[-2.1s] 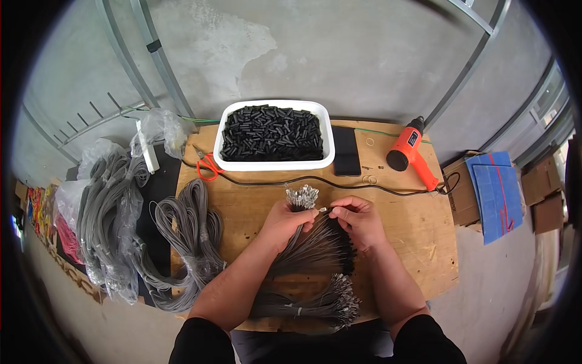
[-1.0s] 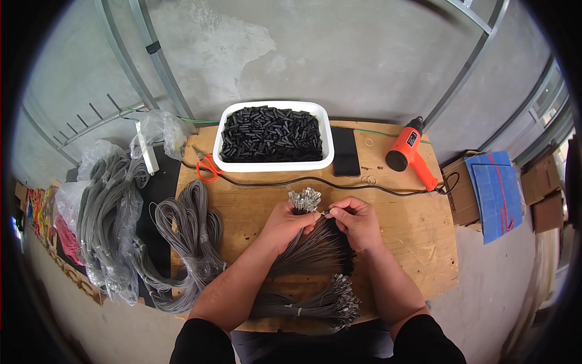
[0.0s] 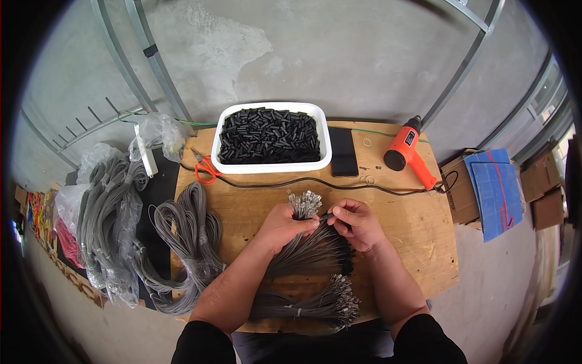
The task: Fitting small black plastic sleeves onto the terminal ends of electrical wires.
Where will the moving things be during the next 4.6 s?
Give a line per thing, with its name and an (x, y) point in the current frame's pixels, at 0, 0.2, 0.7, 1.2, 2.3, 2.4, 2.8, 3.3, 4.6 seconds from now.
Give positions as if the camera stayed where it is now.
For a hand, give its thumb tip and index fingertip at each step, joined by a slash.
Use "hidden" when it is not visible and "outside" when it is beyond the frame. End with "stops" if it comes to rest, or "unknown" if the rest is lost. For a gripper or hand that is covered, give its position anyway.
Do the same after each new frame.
handful of small black sleeves: (347, 223) (347, 224) (341, 215) (347, 211) (351, 213) (350, 217) (349, 219) (349, 210) (349, 211)
right hand: (337, 207)/(332, 211) (334, 210)/(330, 213) (327, 218)/(325, 214) (332, 213)/(331, 213) (348, 198)/(342, 195) (344, 201)/(336, 201) (339, 207)/(335, 199) (333, 211)/(334, 205) (334, 212)/(333, 205)

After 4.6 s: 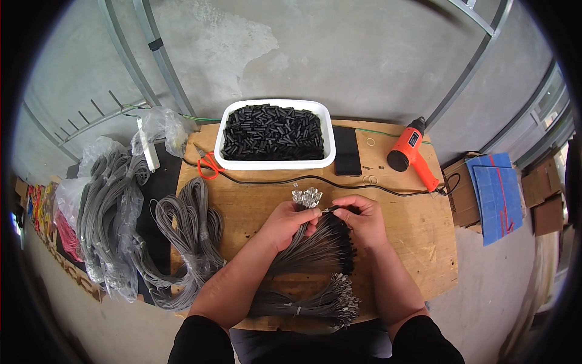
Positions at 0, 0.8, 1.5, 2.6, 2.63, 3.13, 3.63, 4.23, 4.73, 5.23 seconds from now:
handful of small black sleeves: (352, 210) (352, 211) (351, 222) (348, 213) (348, 213) (355, 206) (357, 207) (370, 201) (359, 208) (352, 209)
left hand: (318, 210)/(316, 216) (320, 212)/(321, 216) (323, 217)/(322, 219) (323, 223)/(322, 218) (323, 223)/(321, 219) (319, 216)/(318, 218) stops
right hand: (337, 211)/(335, 204) (336, 211)/(335, 205) (342, 207)/(338, 209) (332, 215)/(332, 215) (331, 215)/(332, 215) (355, 194)/(350, 192) (364, 190)/(351, 192) (370, 189)/(366, 184) (360, 192)/(356, 188) (340, 209)/(337, 203)

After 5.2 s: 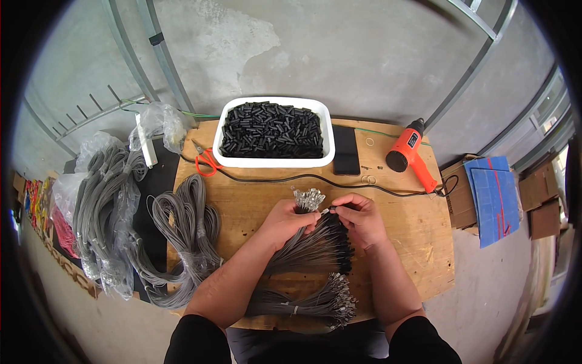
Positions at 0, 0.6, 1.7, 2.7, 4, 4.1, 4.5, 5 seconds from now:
handful of small black sleeves: (350, 208) (351, 209) (348, 222) (342, 215) (353, 215) (355, 210) (357, 210) (358, 205)
right hand: (338, 208)/(336, 202) (336, 208)/(333, 202) (340, 205)/(334, 210) (326, 217)/(326, 215) (345, 201)/(341, 199) (351, 196)/(347, 193) (358, 193)/(355, 193) (360, 192)/(354, 189)

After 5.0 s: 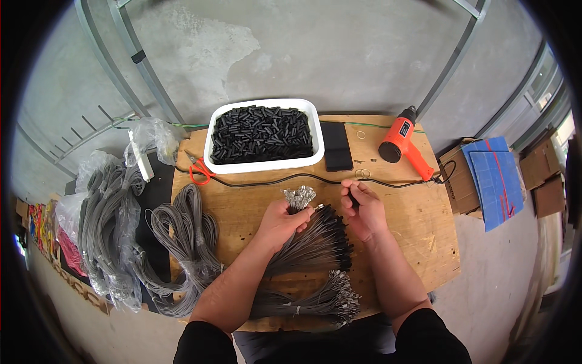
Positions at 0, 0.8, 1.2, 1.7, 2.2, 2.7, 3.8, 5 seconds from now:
handful of small black sleeves: (353, 200) (345, 213) (343, 206) (345, 204) (345, 205) (346, 212) (344, 204) (346, 201)
right hand: (354, 187)/(348, 184) (339, 198)/(331, 194) (332, 206)/(330, 198) (332, 204)/(332, 199) (331, 206)/(330, 202) (341, 194)/(333, 197) (332, 202)/(328, 199) (346, 191)/(340, 187)

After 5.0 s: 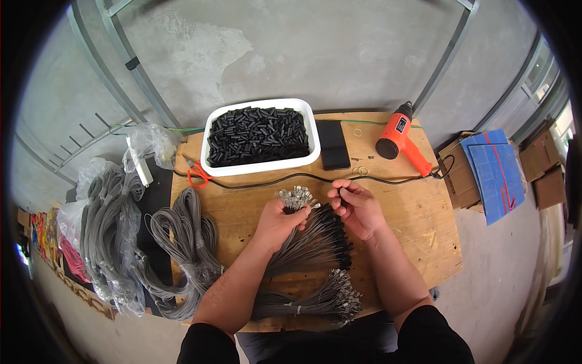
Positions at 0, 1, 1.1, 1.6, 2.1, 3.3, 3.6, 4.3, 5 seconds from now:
handful of small black sleeves: (344, 199) (339, 201) (339, 201) (341, 203) (341, 206) (342, 216) (341, 206) (348, 191) (326, 204)
right hand: (343, 190)/(337, 185) (327, 205)/(326, 199) (326, 206)/(325, 199) (326, 205)/(324, 197) (326, 206)/(324, 203) (332, 199)/(328, 202) (327, 203)/(325, 202) (348, 188)/(345, 182) (329, 201)/(323, 197)

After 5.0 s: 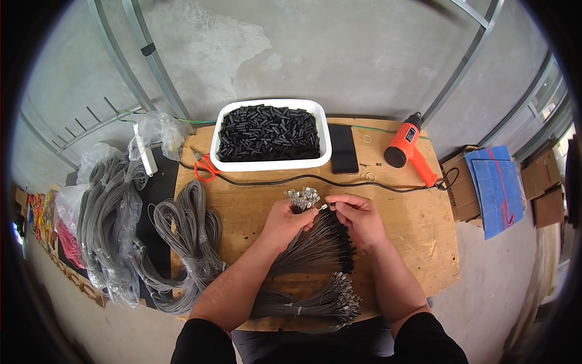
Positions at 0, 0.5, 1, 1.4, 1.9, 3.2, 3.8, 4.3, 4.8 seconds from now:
right hand: (337, 204)/(331, 200) (334, 208)/(330, 200) (333, 207)/(330, 201) (334, 205)/(332, 200) (342, 200)/(334, 205) (329, 212)/(328, 206) (331, 208)/(329, 209) (355, 193)/(353, 186) (346, 196)/(340, 190)

